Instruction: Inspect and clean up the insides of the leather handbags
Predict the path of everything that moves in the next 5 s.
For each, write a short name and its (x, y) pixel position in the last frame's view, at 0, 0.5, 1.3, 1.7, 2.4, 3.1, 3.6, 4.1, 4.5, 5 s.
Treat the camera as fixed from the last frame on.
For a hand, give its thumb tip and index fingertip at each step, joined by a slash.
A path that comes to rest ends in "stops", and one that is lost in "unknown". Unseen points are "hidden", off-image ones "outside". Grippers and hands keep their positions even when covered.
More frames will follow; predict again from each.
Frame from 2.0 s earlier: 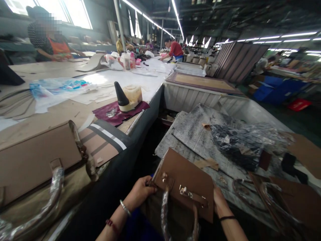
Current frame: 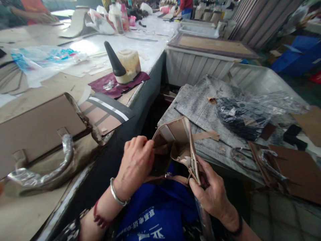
brown leather handbag with olive lining: (175, 153) (179, 162) (153, 166) (146, 163) (156, 168) (163, 169) (160, 160) stops
left hand: (152, 152)/(153, 147) (167, 152)/(164, 161) (167, 152)/(163, 158) (155, 154)/(153, 158) (159, 144)/(158, 146) (158, 145)/(157, 147) (159, 142)/(160, 145) (157, 142)/(157, 146) stops
right hand: (192, 178)/(193, 154) (205, 158)/(188, 152) (176, 147)/(172, 152) (160, 148)/(158, 151) (170, 161)/(168, 163) (177, 154)/(175, 154) (175, 146)/(174, 152) (178, 140)/(172, 148) (178, 145)/(173, 150) (176, 147)/(176, 155)

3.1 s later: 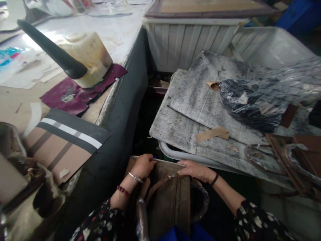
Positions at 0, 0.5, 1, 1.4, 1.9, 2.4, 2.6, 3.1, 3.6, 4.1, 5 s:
brown leather handbag with olive lining: (163, 197) (157, 187) (157, 188) (157, 189) (158, 193) (155, 195) (155, 195) (155, 197) (156, 200) (152, 204) (154, 206)
left hand: (153, 160)/(152, 164) (153, 159)/(154, 164) (150, 160)/(151, 165) (150, 162)/(150, 166) (148, 164)/(150, 169) (147, 165)/(148, 170) (147, 165)/(149, 170) (147, 166)/(149, 171) (147, 168)/(146, 173) (141, 166)/(141, 167) (143, 164)/(144, 168)
right hand: (178, 171)/(175, 171) (174, 162)/(174, 169) (177, 155)/(171, 164) (177, 163)/(172, 167) (176, 166)/(178, 174) (172, 169)/(174, 175) (168, 168)/(172, 176) (160, 170)/(170, 173) (152, 170)/(160, 173) (154, 171)/(161, 175) (150, 170)/(158, 174)

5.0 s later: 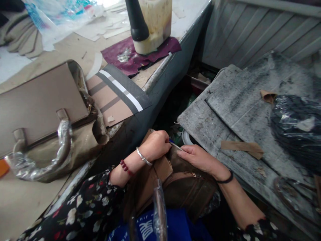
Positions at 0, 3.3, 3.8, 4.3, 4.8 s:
brown leather handbag with olive lining: (170, 182) hidden hidden (198, 192) (193, 171)

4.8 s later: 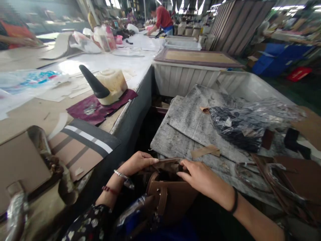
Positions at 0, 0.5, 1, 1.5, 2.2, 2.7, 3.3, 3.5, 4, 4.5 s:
brown leather handbag with olive lining: (168, 191) (162, 180) (163, 184) (160, 181) (158, 184) (156, 184) (154, 185) (153, 185) (151, 188) (154, 190)
left hand: (159, 160)/(153, 167) (151, 146)/(151, 158) (153, 145)/(153, 157) (153, 145)/(154, 157) (147, 161)/(152, 159) (145, 158)/(150, 158) (143, 156)/(146, 158) (142, 156)/(144, 158) (142, 156)/(145, 156) (143, 158)/(146, 158)
right hand: (180, 173)/(180, 168) (167, 169)/(170, 170) (158, 172)/(165, 168) (145, 186)/(148, 188) (165, 165)/(162, 168) (158, 162)/(161, 168) (156, 158)/(160, 162) (154, 156)/(159, 161) stops

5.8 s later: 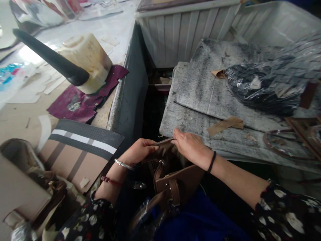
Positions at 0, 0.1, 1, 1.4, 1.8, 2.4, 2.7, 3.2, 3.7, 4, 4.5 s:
brown leather handbag with olive lining: (176, 174) (175, 173) (175, 182) (174, 188) (172, 181) (173, 178) (173, 179) (174, 177) (179, 183) (172, 192) (190, 189)
left hand: (161, 148)/(162, 150) (161, 149)/(161, 151) (170, 157)/(174, 156) (170, 155)/(174, 155) (170, 159)/(173, 160) (169, 159)/(171, 159) (169, 160)/(174, 155) (177, 148)/(176, 154) (175, 147)/(179, 148) (166, 155)/(169, 158) (160, 157)/(163, 158)
right hand: (174, 141)/(175, 137) (174, 141)/(174, 134) (169, 147)/(171, 150) (188, 156)/(192, 159) (186, 145)/(190, 146) (182, 143)/(182, 136) (179, 142)/(181, 146) (179, 143)/(179, 146) (195, 148)/(197, 148) (184, 144)/(186, 145) (200, 180)/(213, 181)

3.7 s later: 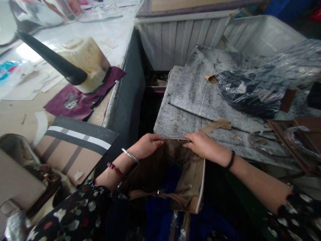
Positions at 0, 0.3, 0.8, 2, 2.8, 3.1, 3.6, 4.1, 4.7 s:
brown leather handbag with olive lining: (168, 177) (162, 185) (177, 182) (182, 183) (182, 183) (180, 182) (179, 185) (182, 183) (180, 187)
left hand: (166, 144)/(170, 145) (157, 151)/(160, 154) (152, 153)/(155, 155) (161, 154)/(165, 153) (167, 151)/(168, 154) (171, 149)/(173, 151) (171, 149)/(170, 156) (158, 143)/(166, 150) (160, 190)/(161, 177)
right hand: (185, 146)/(187, 146) (175, 142)/(177, 143) (186, 173)/(198, 175) (181, 147)/(178, 148) (179, 147)/(180, 149) (181, 147)/(183, 150) (176, 147)/(182, 150) (176, 143)/(181, 147) (176, 141)/(180, 142)

